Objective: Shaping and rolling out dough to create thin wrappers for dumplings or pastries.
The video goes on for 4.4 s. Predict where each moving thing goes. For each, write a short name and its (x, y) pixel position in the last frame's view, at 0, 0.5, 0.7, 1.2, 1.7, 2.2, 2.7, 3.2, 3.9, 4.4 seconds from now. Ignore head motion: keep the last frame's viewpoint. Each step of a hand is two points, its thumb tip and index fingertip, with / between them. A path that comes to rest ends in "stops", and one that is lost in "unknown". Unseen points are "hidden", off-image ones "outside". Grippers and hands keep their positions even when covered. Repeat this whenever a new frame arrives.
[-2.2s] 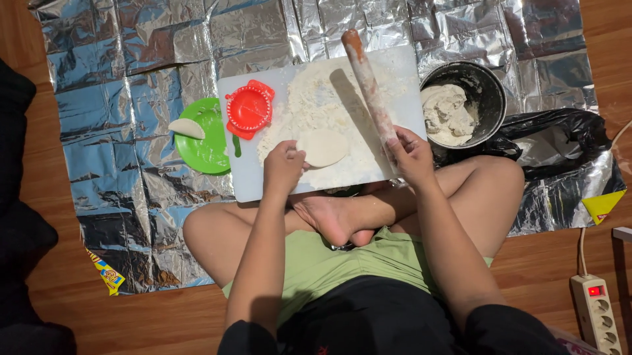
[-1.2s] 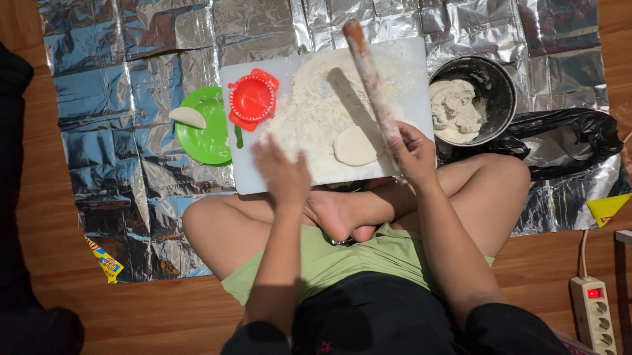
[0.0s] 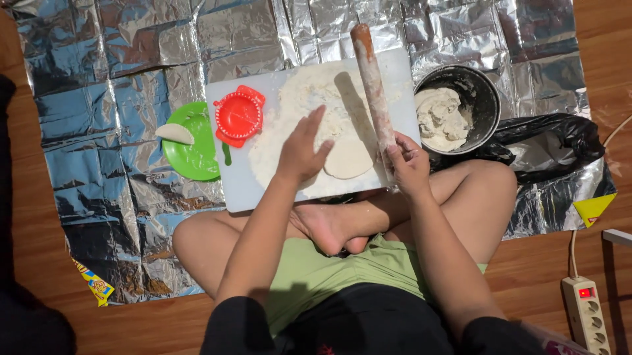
left hand: (333, 140)/(324, 107) (334, 107)/(333, 77) (351, 116)/(356, 95) (352, 160)/(350, 126) (349, 160)/(336, 137) (351, 159)/(338, 139) (364, 164)/(338, 138) (331, 129)/(313, 111) (341, 154)/(313, 129) (346, 161)/(335, 139)

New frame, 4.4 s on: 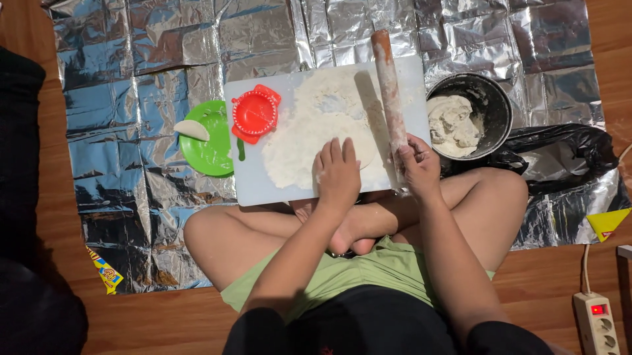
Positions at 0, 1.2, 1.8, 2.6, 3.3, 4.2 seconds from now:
floured wooden rolling pin: (392, 108) (373, 117) (342, 160) (339, 164) (339, 164) (344, 162)
flat dough disc: (357, 152) (341, 155) stops
left hand: (358, 161)/(347, 139) (317, 162)/(300, 135) (321, 142)/(305, 118) (323, 144)/(306, 120) (321, 142)/(302, 121) (326, 145)/(304, 125)
right hand: (404, 145)/(403, 135) (392, 159)/(396, 139) (367, 152)/(370, 138) (351, 171)/(352, 154) (357, 174)/(356, 164) (358, 172)/(373, 138)

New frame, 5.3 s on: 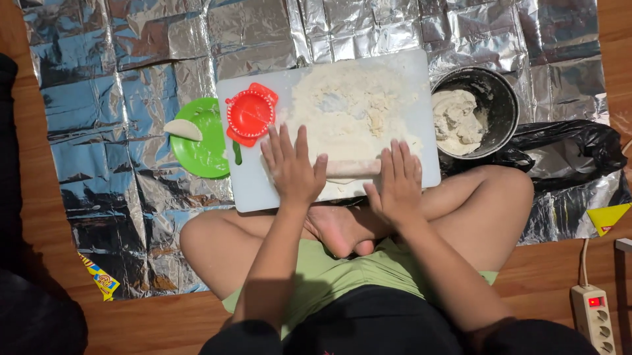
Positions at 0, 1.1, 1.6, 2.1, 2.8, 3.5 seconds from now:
floured wooden rolling pin: (348, 169) (349, 171) (375, 112) (389, 102) (363, 133) (347, 144)
left hand: (326, 154)/(302, 127) (331, 176)/(314, 145) (350, 185)/(344, 159) (350, 166)/(346, 161) (290, 155)/(281, 146) (323, 114)/(302, 89)
right hand: (363, 184)/(385, 151) (372, 186)/(378, 160) (399, 153)/(407, 132) (408, 148)/(418, 129) (400, 156)/(404, 141) (364, 114)/(378, 87)

